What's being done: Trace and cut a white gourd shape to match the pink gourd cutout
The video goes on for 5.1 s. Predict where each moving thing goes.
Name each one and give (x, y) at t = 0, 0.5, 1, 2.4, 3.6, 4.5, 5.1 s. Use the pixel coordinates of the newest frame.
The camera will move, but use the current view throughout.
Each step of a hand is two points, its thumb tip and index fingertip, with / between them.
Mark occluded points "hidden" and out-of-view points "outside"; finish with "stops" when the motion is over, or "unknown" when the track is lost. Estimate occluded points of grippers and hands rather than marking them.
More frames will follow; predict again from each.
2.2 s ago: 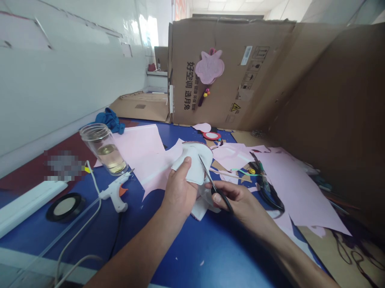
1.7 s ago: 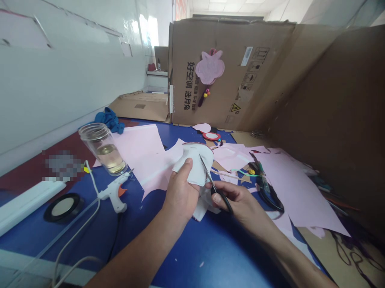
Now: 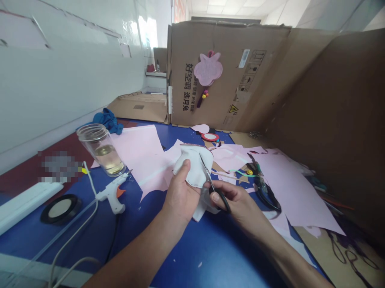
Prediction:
white gourd cutout: (196, 166) (197, 165) (193, 167) (194, 167) (189, 169) stops
left hand: (190, 159)/(193, 153) (192, 159)/(196, 153) (187, 157)/(196, 152) (193, 158)/(197, 153) (196, 158)/(192, 149) (197, 159)/(191, 149) (200, 160)/(195, 150)

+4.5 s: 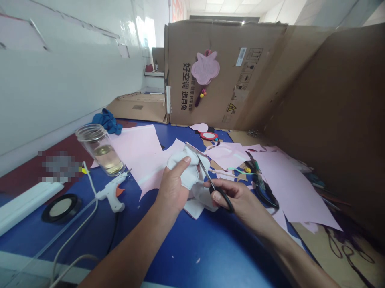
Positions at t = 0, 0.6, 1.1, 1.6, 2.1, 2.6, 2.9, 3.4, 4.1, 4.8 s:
left hand: (194, 157)/(189, 148) (197, 158)/(193, 148) (195, 158)/(192, 154) (195, 158)/(192, 148) (197, 161)/(195, 149) (193, 155)/(191, 151) (198, 159)/(193, 155) (196, 160)/(187, 156) stops

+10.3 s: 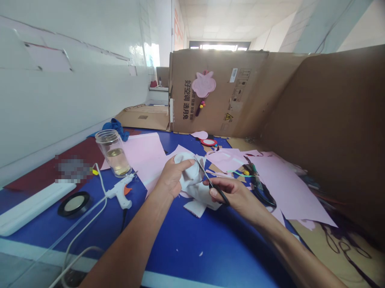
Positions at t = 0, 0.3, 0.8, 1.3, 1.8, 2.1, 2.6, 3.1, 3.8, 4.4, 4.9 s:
black-handled scissors: (210, 182) (210, 181) (210, 181) (210, 182) (215, 176) (218, 174) (218, 177) (216, 192) (179, 150) stops
white gourd cutout: (188, 166) (188, 167) (188, 166) (187, 167) (187, 165) (186, 163) (189, 164) (199, 177) (168, 155) (167, 155) (178, 160)
white leftover sheet: (201, 192) (201, 192) (200, 192) (200, 191) (200, 190) (198, 187) (200, 188) (200, 188) (192, 179) (249, 138) (257, 151)
left hand: (199, 162)/(190, 159) (198, 162)/(191, 159) (197, 163)/(191, 160) (197, 164)/(193, 161) (195, 160)/(192, 159) (190, 154)/(191, 156) (188, 153)/(195, 154) (205, 164)/(209, 170) (159, 144)/(163, 139) (156, 145)/(161, 141) (171, 146)/(175, 144)
right hand: (207, 192)/(202, 188) (208, 191)/(202, 189) (208, 191)/(203, 190) (208, 193)/(203, 192) (209, 186)/(206, 180) (212, 182)/(208, 173) (213, 182)/(214, 175) (213, 192)/(206, 194) (199, 199)/(195, 189) (264, 124)/(263, 123) (265, 131)/(270, 122)

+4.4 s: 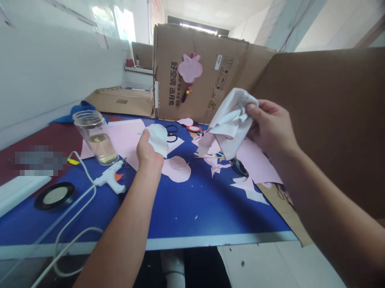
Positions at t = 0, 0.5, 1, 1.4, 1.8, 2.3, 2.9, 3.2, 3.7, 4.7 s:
black-handled scissors: (168, 134) (168, 134) (197, 147) (211, 150) (214, 154) (217, 163) (221, 167) (224, 170) hidden hidden
white gourd cutout: (158, 140) (168, 144) (182, 151) (183, 153) (184, 154) (183, 156) (195, 167) (196, 163) (199, 170) (208, 183)
white leftover sheet: (232, 122) (235, 135) stops
left hand: (147, 129)/(151, 125) (162, 130)/(165, 129) (182, 136)/(187, 138) (185, 143)/(189, 143) (190, 150)/(189, 138) (191, 150)/(187, 138) (207, 164)/(205, 151) (196, 160)/(195, 161) (200, 163)/(199, 160) (160, 139)/(157, 134)
right hand: (246, 108)/(244, 108) (243, 117)/(247, 109) (198, 145)/(197, 147) (216, 148)/(215, 150) (218, 149)/(217, 152) (219, 162)/(223, 161) (200, 157)/(203, 157) (204, 157)/(205, 156) (208, 169)/(207, 166) (180, 162)/(180, 158)

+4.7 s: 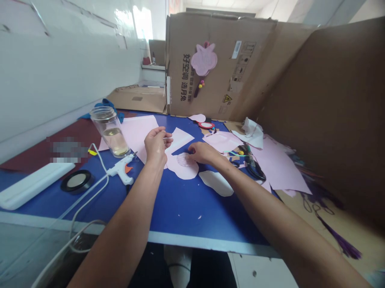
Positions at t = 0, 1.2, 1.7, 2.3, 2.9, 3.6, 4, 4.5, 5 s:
white gourd cutout: (217, 183) (217, 183) (217, 183) (217, 183) (217, 182) (210, 180) (207, 174) (206, 169) (208, 157)
pink gourd cutout: (183, 166) (182, 167) (185, 160) (199, 150) (189, 142) (190, 143) (192, 144) (194, 144) (204, 152)
left hand: (167, 134)/(165, 129) (164, 135)/(162, 130) (172, 134)/(168, 132) (193, 140)/(189, 141) (177, 135)/(173, 136) (180, 135)/(175, 136) (181, 135)/(178, 136) (183, 136)/(180, 137) (202, 143)/(199, 146)
right hand: (188, 159)/(188, 154) (184, 169)/(189, 159) (188, 160)/(194, 158) (199, 150)/(201, 150) (214, 175)/(212, 172) (208, 171)/(210, 170) (207, 167)/(210, 168) (207, 163)/(210, 163) (212, 150)/(214, 151)

